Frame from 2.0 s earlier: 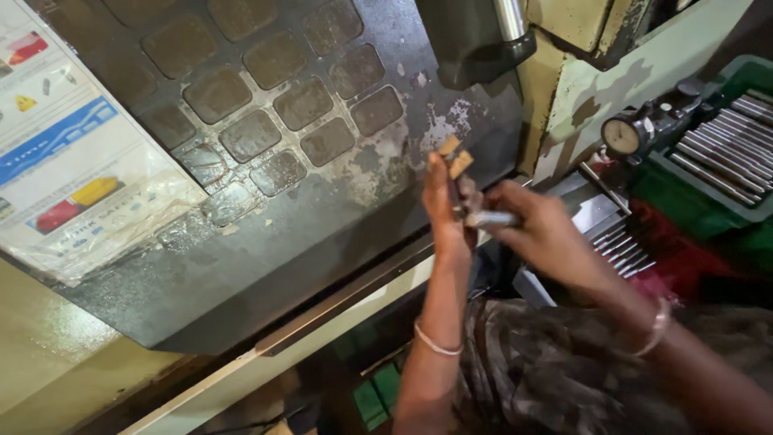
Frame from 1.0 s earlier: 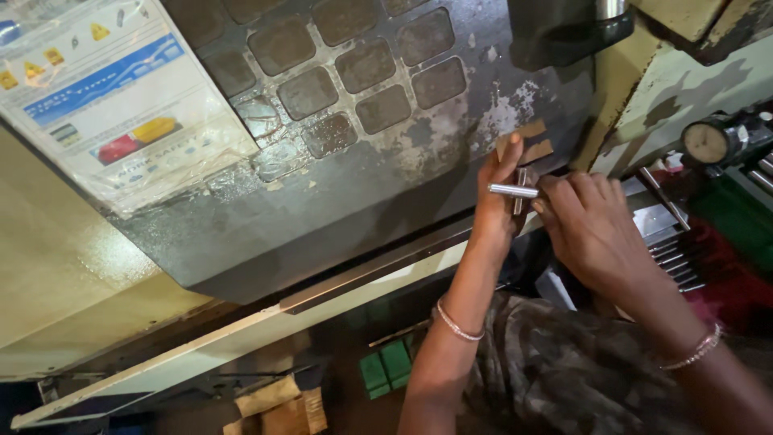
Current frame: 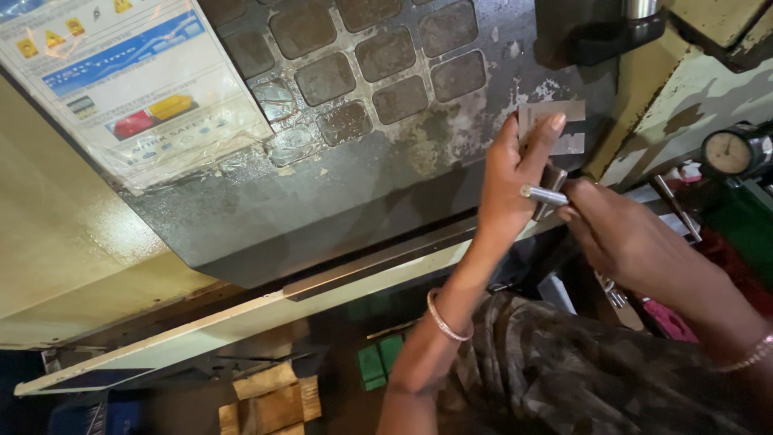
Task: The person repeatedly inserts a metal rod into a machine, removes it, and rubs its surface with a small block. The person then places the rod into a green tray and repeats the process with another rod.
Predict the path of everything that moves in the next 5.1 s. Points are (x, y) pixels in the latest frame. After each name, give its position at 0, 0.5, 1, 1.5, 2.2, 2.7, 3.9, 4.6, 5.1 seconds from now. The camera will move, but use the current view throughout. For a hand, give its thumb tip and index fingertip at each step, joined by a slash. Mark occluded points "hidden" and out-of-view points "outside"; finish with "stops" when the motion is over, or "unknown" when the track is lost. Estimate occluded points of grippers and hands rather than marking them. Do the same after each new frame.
steel rod: (547, 196) (538, 204) (641, 193) (608, 170) (590, 193) (677, 201) hidden hidden hidden
flat slotted metal gauge: (552, 128) (551, 131) (480, 128) (512, 163) (540, 180) hidden hidden hidden hidden
flat slotted metal gauge: (550, 191) (545, 198) (489, 181) (543, 188) (540, 205) hidden hidden hidden hidden
left hand: (558, 122)/(556, 123) (551, 122)/(553, 130) (479, 120)/(492, 130) (491, 162)/(523, 179) (538, 194)/(532, 188) (468, 215)/(469, 209) (408, 40)/(381, 6) (411, 43)/(396, 11) (422, 45)/(406, 8)
right hand: (561, 225)/(577, 211) (544, 229)/(559, 203) (579, 184)/(593, 212) (565, 178)/(560, 187) (560, 204)/(559, 213) (673, 216)/(686, 206) outside (679, 275)/(680, 292) (614, 253)/(633, 250)

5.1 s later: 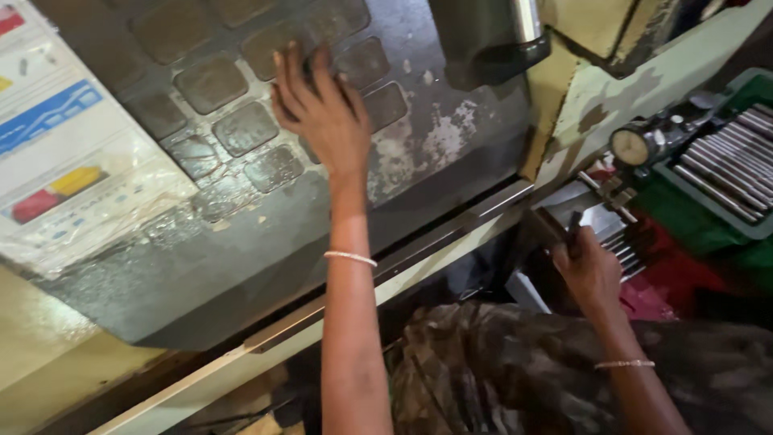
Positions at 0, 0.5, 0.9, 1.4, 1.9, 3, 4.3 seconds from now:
steel rod: (572, 232) (544, 214) (612, 119) (514, 41) (523, 41) stops
left hand: (342, 79)/(320, 46) (350, 75)/(327, 44) (349, 76)/(327, 43) (351, 78)/(324, 42) (367, 71)/(345, 27) (389, 74)/(359, 32) (383, 75)/(358, 33)
right hand: (558, 244)/(574, 239) (554, 185)/(537, 198) (578, 68)/(567, 57) (524, 29)/(524, 17) (504, 13)/outside (518, 26)/outside (514, 22)/(520, 18)

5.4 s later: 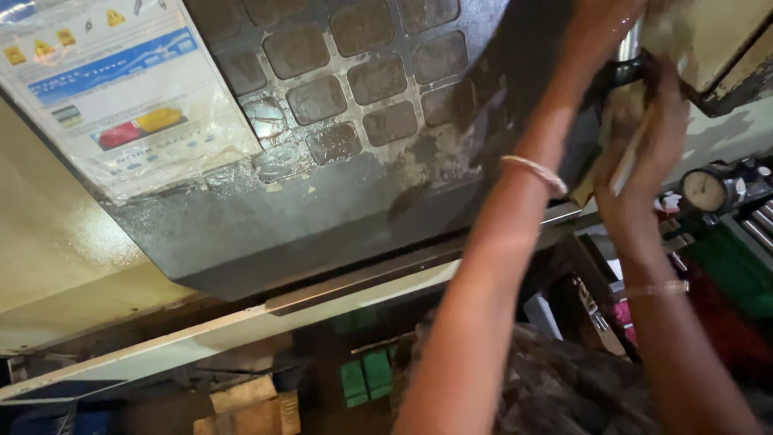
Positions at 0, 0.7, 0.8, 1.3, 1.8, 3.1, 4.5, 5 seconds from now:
grey sliding machine door: hidden hidden (310, 153) (250, 176) (212, 199) (192, 217) (208, 174) (232, 180)
steel rod: (629, 160) (672, 240) (672, 225) (701, 132) (555, 96) (473, 87) hidden hidden
right hand: (628, 108)/(663, 65) (667, 214)/(657, 226) (668, 197)/(654, 212) (691, 103)/(671, 127) (544, 51)/(528, 74) (459, 46)/(456, 53) unknown

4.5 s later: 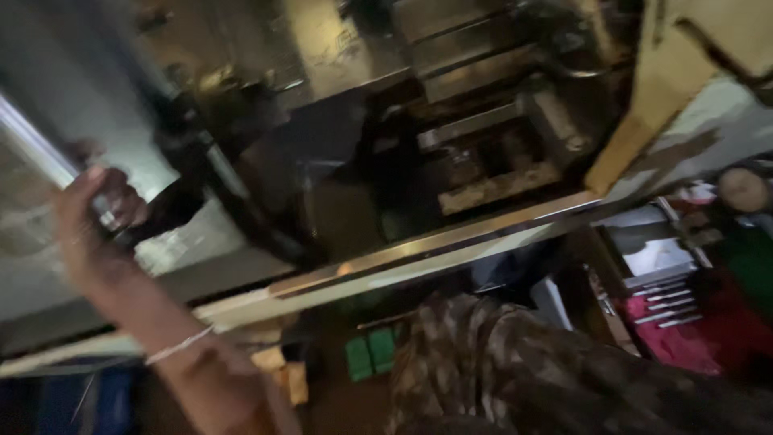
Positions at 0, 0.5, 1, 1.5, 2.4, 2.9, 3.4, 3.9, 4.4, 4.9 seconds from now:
grey sliding machine door: (42, 211) (34, 231) (108, 212) (229, 173) (375, 114) (386, 115) stops
steel rod: hidden hidden hidden hidden outside (693, 277) (681, 329) stops
left hand: (100, 173)/(87, 156) (164, 131)/(165, 120) (261, 103)/(253, 97) (456, 33)/(430, 37) outside outside outside outside outside outside

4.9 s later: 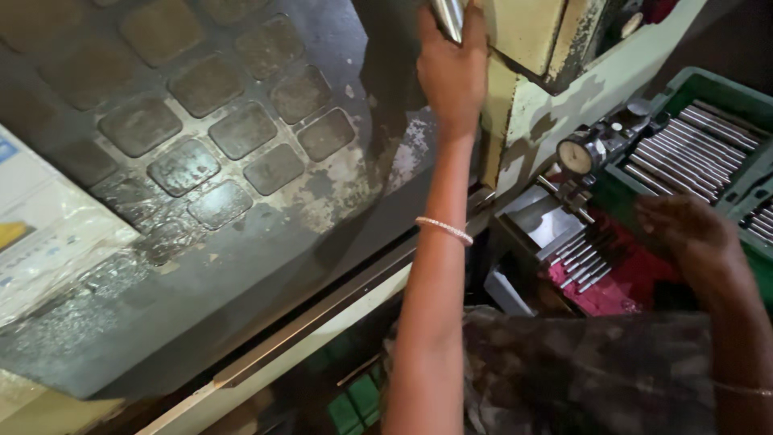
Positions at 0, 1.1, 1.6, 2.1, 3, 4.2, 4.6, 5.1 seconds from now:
left hand: (476, 3)/(449, 3) (340, 105)/(295, 77) (344, 104)/(309, 71) (343, 115)/(310, 72) (344, 111)/(314, 70) (349, 106)/(314, 68) stops
right hand: (652, 224)/(648, 207) (446, 22)/(447, 18) (449, 15)/(452, 22) (440, 16)/outside (444, 10)/outside (450, 14)/(450, 11) (444, 10)/(444, 4) (449, 14)/(454, 0)

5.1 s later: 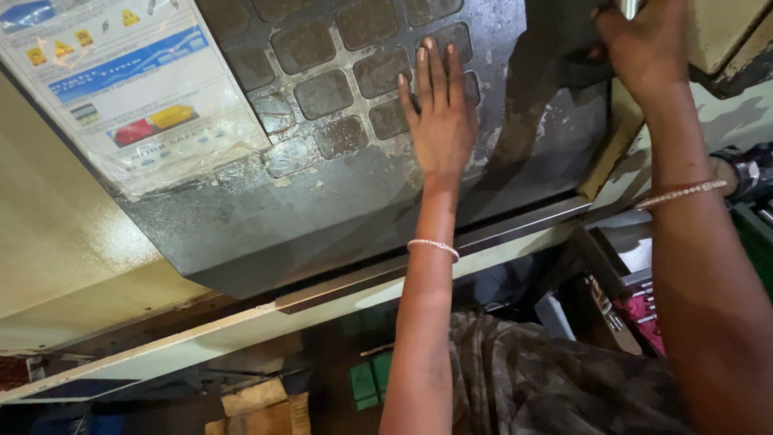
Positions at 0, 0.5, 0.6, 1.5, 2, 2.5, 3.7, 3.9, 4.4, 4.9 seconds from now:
left hand: (465, 92)/(448, 46) (464, 90)/(441, 46) (465, 92)/(442, 46) (467, 93)/(469, 47) stops
right hand: (599, 13)/outside (595, 10)/(596, 5) (595, 10)/(597, 5) (616, 23)/(610, 28) unknown

